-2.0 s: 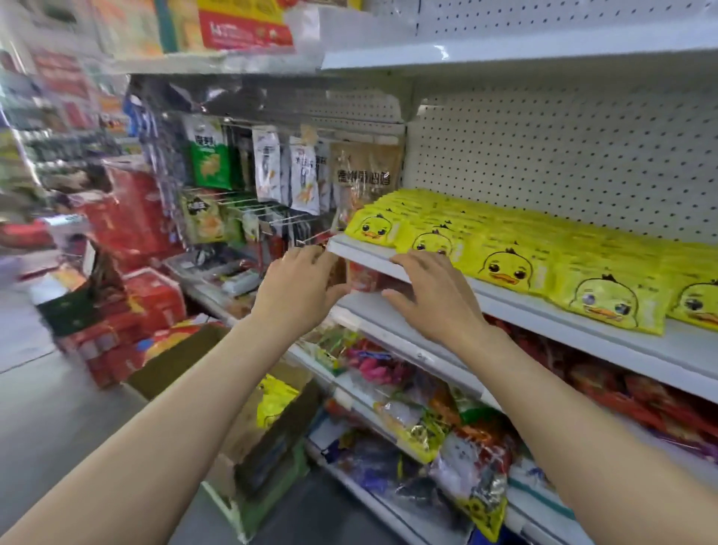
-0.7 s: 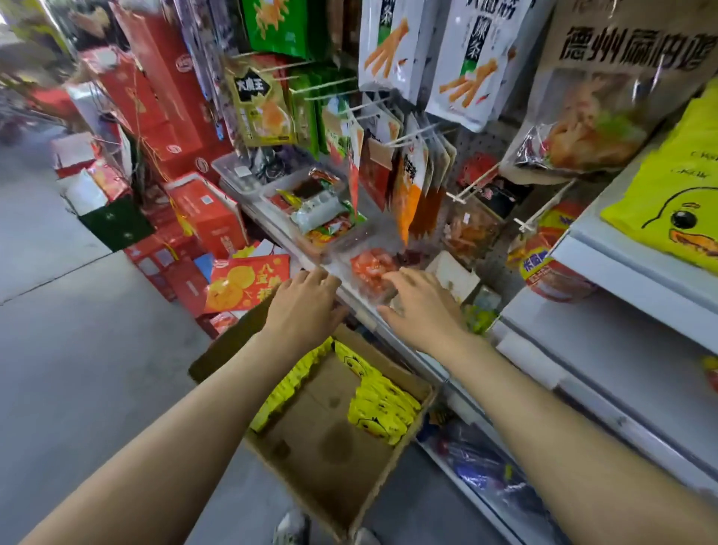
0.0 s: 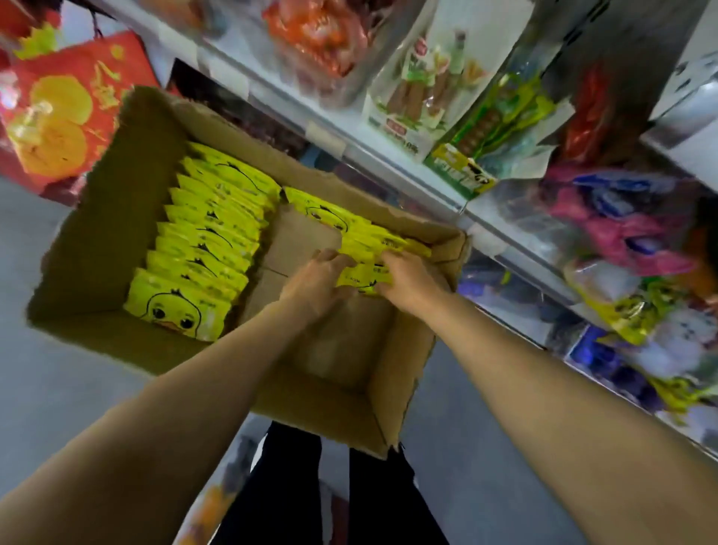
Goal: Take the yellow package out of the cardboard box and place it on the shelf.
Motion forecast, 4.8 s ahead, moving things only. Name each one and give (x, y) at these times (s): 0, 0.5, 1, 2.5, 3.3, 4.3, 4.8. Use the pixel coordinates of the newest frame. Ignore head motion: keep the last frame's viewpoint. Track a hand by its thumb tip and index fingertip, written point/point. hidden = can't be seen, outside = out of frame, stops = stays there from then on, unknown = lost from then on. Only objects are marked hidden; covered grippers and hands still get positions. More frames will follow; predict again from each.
yellow duck wipes pack: (363, 278) (367, 295) (336, 327) hidden hidden hidden hidden
yellow duck wipes pack: (365, 252) (362, 264) (342, 263) hidden hidden hidden hidden
left hand: (355, 294)/(353, 264) (358, 317)/(357, 284) (322, 319)/(312, 317) unknown
right hand: (375, 287)/(381, 265) (366, 275)/(377, 261) (350, 251)/(364, 252) unknown

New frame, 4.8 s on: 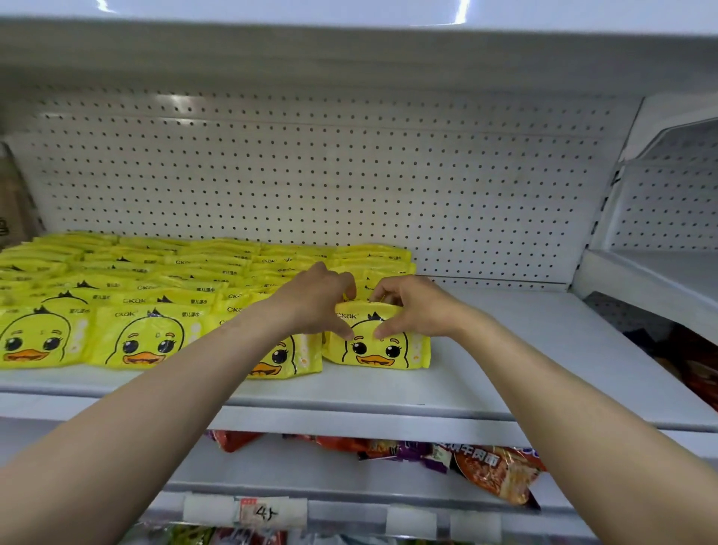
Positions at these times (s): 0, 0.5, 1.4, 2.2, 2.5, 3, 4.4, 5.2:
left hand: (357, 339)/(354, 295) (358, 335)/(346, 293) outside outside outside outside outside outside
right hand: (373, 338)/(369, 307) (378, 334)/(381, 292) (36, 350)/(70, 296) outside outside outside outside outside

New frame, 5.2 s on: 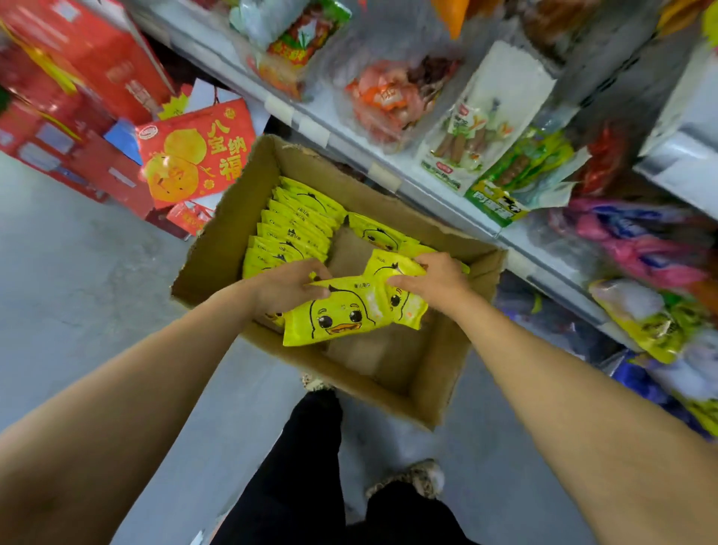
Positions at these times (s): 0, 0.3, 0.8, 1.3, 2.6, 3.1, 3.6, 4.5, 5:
yellow duck wipes pack: (337, 311) (529, 386) outside hidden hidden hidden hidden hidden hidden
yellow duck wipes pack: (397, 288) (573, 330) hidden hidden hidden hidden hidden hidden hidden
left hand: (331, 292)/(329, 280) (528, 401)/(505, 355) outside unknown
right hand: (387, 278)/(410, 277) (582, 333)/(605, 334) unknown

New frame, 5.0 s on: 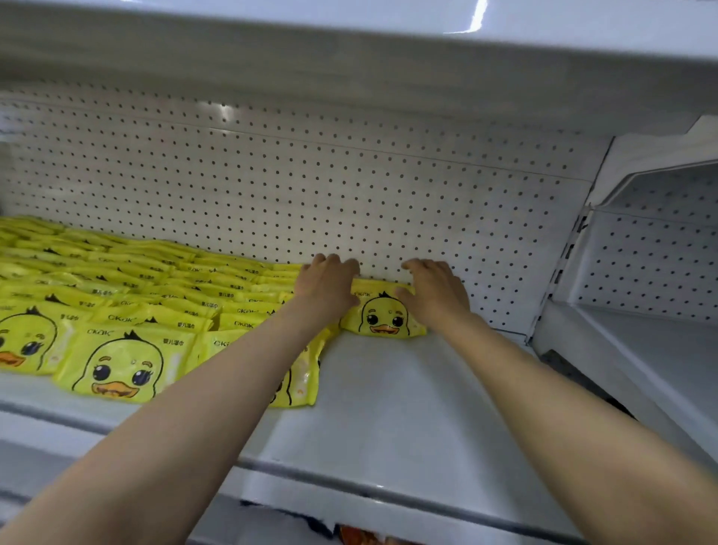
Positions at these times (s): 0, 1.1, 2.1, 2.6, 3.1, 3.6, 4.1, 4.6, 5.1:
left hand: (357, 296)/(354, 267) outside outside outside outside outside outside outside outside
right hand: (397, 286)/(406, 262) outside outside outside outside outside outside outside outside

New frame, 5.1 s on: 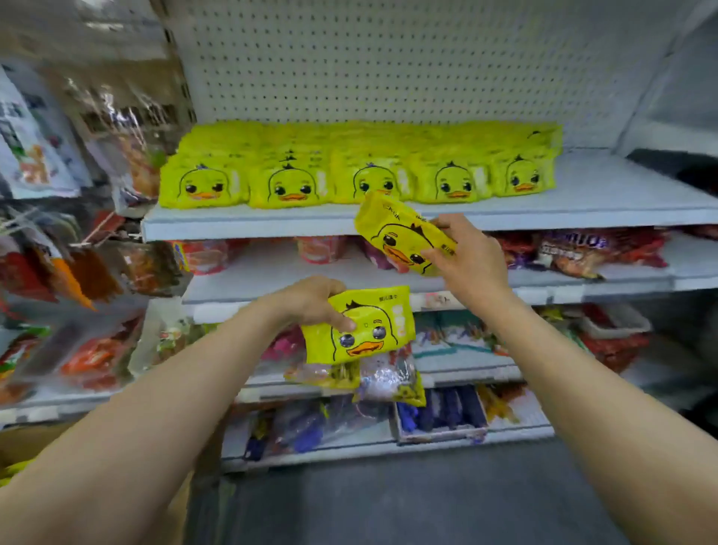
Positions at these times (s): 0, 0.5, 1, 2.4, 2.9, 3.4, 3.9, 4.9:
yellow duck wipes pack: (359, 326) (499, 234) (574, 191) (534, 152) hidden hidden hidden hidden
yellow duck wipes pack: (404, 235) (552, 151) (631, 115) (597, 113) (563, 144) (544, 152) (547, 157) (547, 157)
left hand: (354, 331)/(350, 316) (506, 227)/(498, 217) (581, 184)/(575, 180) (538, 148)/(535, 125) (574, 123)/(555, 124) (543, 147)/(531, 128) (547, 140)/(535, 119) (444, 230)/(404, 208)
right hand: (422, 250)/(430, 223) (568, 158)/(573, 143) (644, 119)/(649, 108) (604, 116)/(609, 105) (569, 143)/(570, 129) (550, 145)/(549, 135) (565, 132)/(564, 117) (466, 208)/(443, 180)

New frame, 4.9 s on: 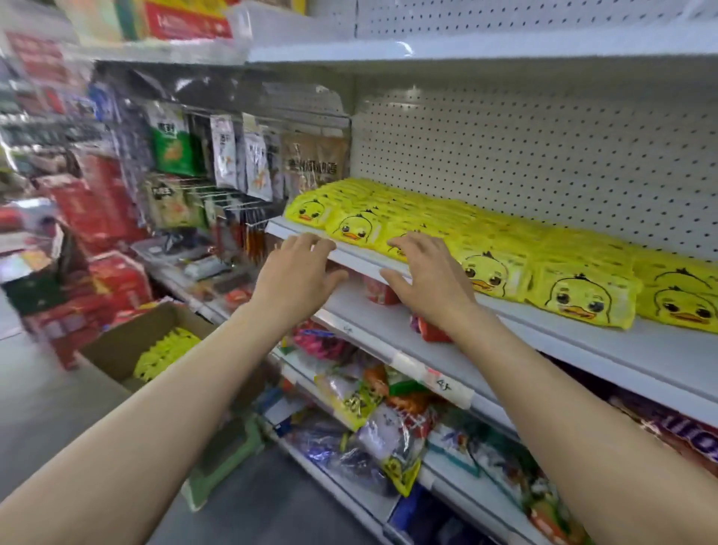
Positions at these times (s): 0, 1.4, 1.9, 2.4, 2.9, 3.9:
yellow duck wipes pack: (154, 364) (154, 364) (154, 364) (150, 368) (141, 372) (203, 343)
yellow duck wipes pack: hidden (168, 360) (168, 360) (160, 362) (163, 361) (259, 320)
left hand: (346, 272)/(331, 247) (149, 276)/(145, 271) (149, 355)/(154, 347) (146, 372)/(155, 362) (144, 377)/(140, 374) (209, 345)/(210, 342)
right hand: (383, 268)/(392, 244) (164, 277)/(173, 271) (162, 347)/(173, 344) (161, 354)/(171, 352) (167, 355)/(172, 354) (248, 324)/(259, 313)

